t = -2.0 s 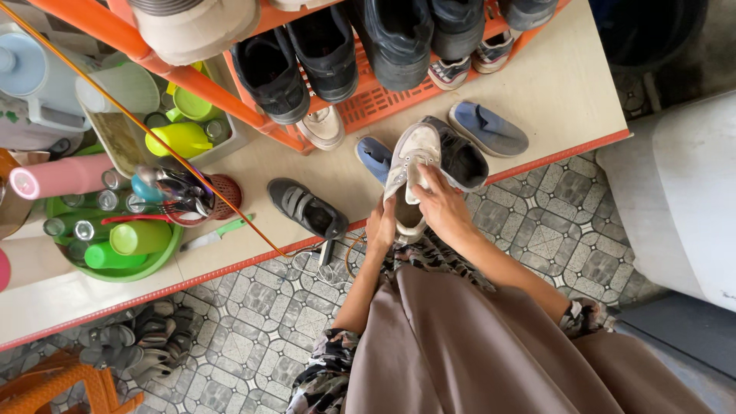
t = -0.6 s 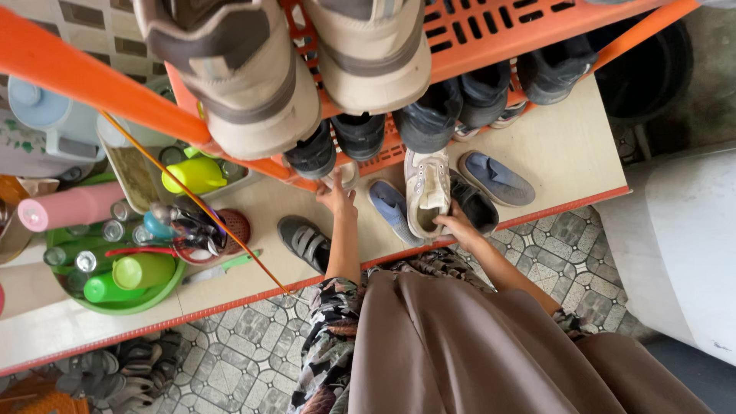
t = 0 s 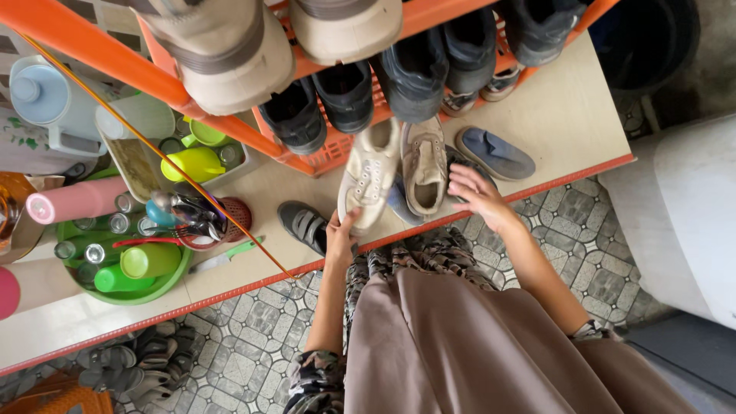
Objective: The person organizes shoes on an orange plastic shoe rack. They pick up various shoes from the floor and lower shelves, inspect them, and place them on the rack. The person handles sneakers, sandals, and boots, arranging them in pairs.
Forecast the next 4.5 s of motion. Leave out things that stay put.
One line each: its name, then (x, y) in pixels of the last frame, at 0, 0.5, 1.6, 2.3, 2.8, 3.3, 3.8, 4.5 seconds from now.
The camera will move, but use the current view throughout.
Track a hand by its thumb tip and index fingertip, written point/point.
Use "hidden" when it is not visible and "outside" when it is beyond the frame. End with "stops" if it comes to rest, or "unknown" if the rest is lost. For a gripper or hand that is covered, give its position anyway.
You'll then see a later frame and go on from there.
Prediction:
white lace-up sneaker: (423, 168) (423, 168) (423, 168) (497, 151) (529, 120) (565, 102) stops
white lace-up sneaker: (369, 175) (462, 189) (562, 94) stops
dark grey velcro shoe: (304, 225) (304, 225) (304, 225) (312, 218) (320, 208) (462, 173) (526, 127) (543, 139)
left hand: (356, 210)/(356, 205) (427, 206)/(407, 183) (389, 192)/(378, 184) (340, 224)/(323, 207) (356, 228)/(345, 216) (491, 197)/(498, 192) (534, 172)/(514, 146) (562, 178)/(516, 133)
right hand: (454, 185)/(455, 165) (518, 183)/(523, 156) (460, 172)/(470, 144) (516, 170)/(523, 147) (528, 140)/(553, 110) (503, 169)/(491, 158) (535, 173)/(538, 132) (560, 174)/(564, 158)

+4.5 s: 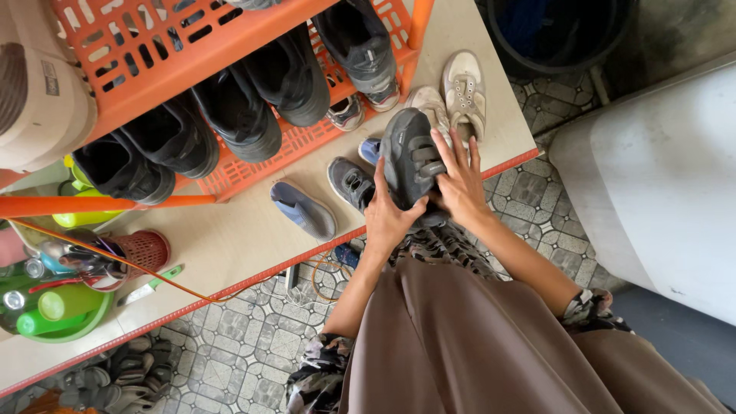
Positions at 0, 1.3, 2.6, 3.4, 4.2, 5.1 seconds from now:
dark grey velcro shoe: (411, 159) (355, 174) (346, 184) (401, 166) (393, 144) (371, 172)
black velcro shoe: (359, 46) (390, 61) (410, 169) (472, 162) (466, 132) (432, 141)
left hand: (425, 200)/(375, 158) (365, 210)/(316, 184) (352, 246)/(292, 216) (406, 185)/(382, 145) (402, 189)/(369, 147) (372, 209)/(341, 178)
right hand: (436, 191)/(436, 175) (400, 119)/(426, 68) (416, 203)/(439, 194) (534, 187)/(512, 173) (468, 195)/(475, 193) (427, 186)/(443, 170)

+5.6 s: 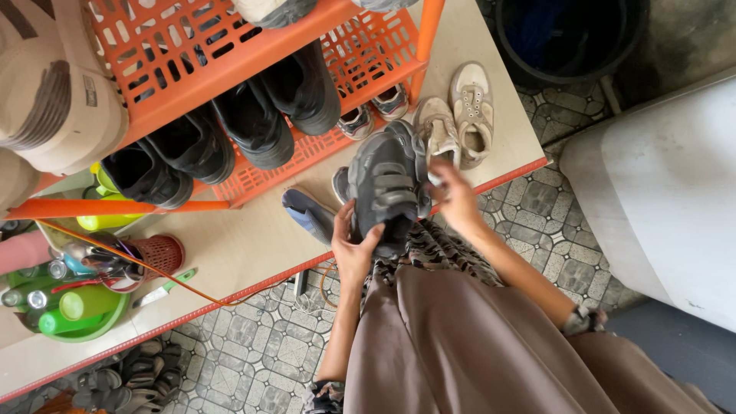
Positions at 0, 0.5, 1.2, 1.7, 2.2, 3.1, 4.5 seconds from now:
dark grey velcro shoe: (384, 190) (420, 173) (426, 186) (420, 190) (424, 167) (391, 185) (81, 8)
left hand: (381, 227)/(353, 201) (415, 215)/(386, 178) (394, 202)/(396, 185) (393, 200)/(420, 197) (398, 192)/(402, 176) (377, 235)/(361, 198) (220, 130)/(140, 54)
right hand: (427, 191)/(428, 170) (457, 163)/(458, 131) (468, 142)/(463, 113) (438, 205)/(443, 157) (448, 198)/(454, 193) (467, 182)/(464, 149) (256, 55)/outside

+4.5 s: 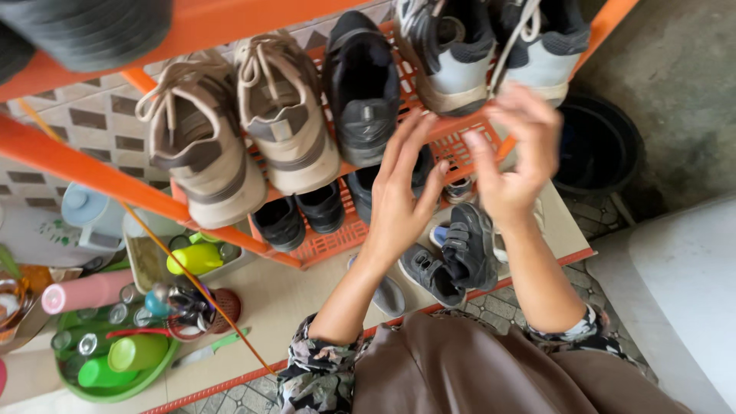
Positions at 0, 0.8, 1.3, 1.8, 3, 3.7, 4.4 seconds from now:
dark grey velcro shoe: (362, 90) (362, 90) (362, 90) (362, 90) (359, 115) (359, 111) (342, 118)
black velcro shoe: (470, 246) (470, 246) (470, 246) (470, 246) (470, 246) (470, 246) (450, 242)
left hand: (443, 166)/(426, 120) (465, 113)/(432, 52) (470, 124)/(437, 64) (258, 222)/(196, 219) (258, 197)/(185, 174) (269, 202)/(208, 187) (430, 264)/(423, 247)
right hand: (470, 130)/(490, 104) (508, 82)/(522, 57) (502, 78)/(504, 68) (371, 197)/(381, 149) (344, 158)/(372, 110) (336, 139)/(381, 92) (443, 251)/(453, 217)

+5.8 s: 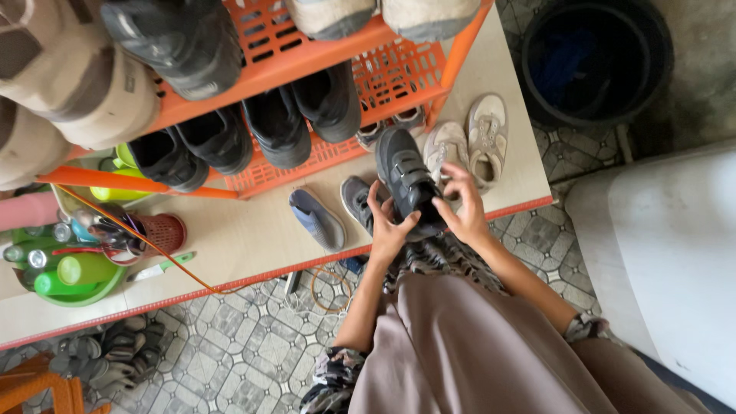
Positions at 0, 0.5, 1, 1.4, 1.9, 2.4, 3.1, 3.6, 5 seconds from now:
dark grey velcro shoe: (178, 44) (178, 44) (178, 44) (178, 44) (178, 44) outside outside outside outside
black velcro shoe: (407, 178) (426, 178) (440, 175) (376, 183) (348, 184) (411, 192) outside outside outside
left hand: (417, 214)/(378, 181) (416, 226)/(394, 184) (419, 222)/(436, 205) (372, 230)/(328, 183) (373, 282)/(305, 219) (164, 30)/outside (90, 46)/(7, 14) (96, 48)/outside (83, 39)/(8, 23)
right hand: (436, 199)/(446, 188) (442, 211)/(446, 208) (462, 195)/(445, 182) (435, 231)/(426, 197) (383, 279)/(418, 239) (462, 277)/(485, 234) (262, 102)/(298, 31) (210, 52)/outside (281, 41)/outside

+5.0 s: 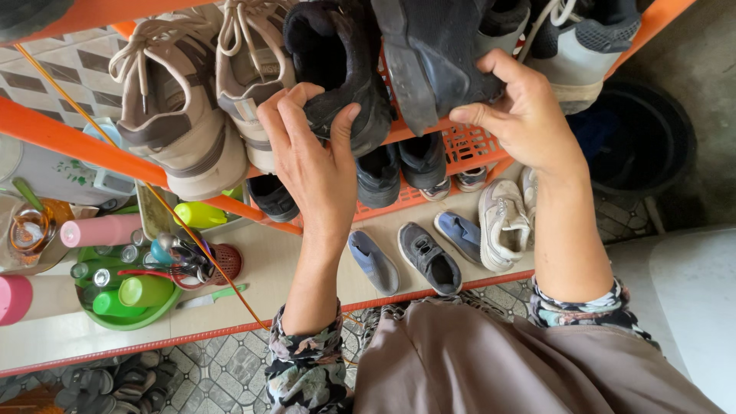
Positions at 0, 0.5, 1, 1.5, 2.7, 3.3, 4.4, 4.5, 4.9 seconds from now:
dark grey velcro shoe: (333, 71) (338, 73) (340, 73) (351, 74) (345, 75) (331, 113) (365, 265) (360, 264) (339, 263)
black velcro shoe: (435, 58) (421, 61) (423, 61) (435, 61) (443, 62) (505, 79) (400, 260) (402, 259) (372, 247)
left hand: (353, 103)/(314, 90) (360, 103)/(318, 84) (366, 117)/(318, 77) (371, 128)/(322, 92) (370, 127)/(325, 101) (337, 191)/(274, 174) (381, 302)/(369, 289) (378, 299)/(369, 280) (366, 301)/(367, 267)
right hand: (454, 111)/(470, 86) (436, 125)/(435, 90) (434, 129)/(477, 45) (409, 123)/(470, 75) (407, 140)/(510, 70) (493, 177)/(591, 99) (404, 306)/(408, 284) (396, 305)/(396, 284) (374, 291)/(368, 282)

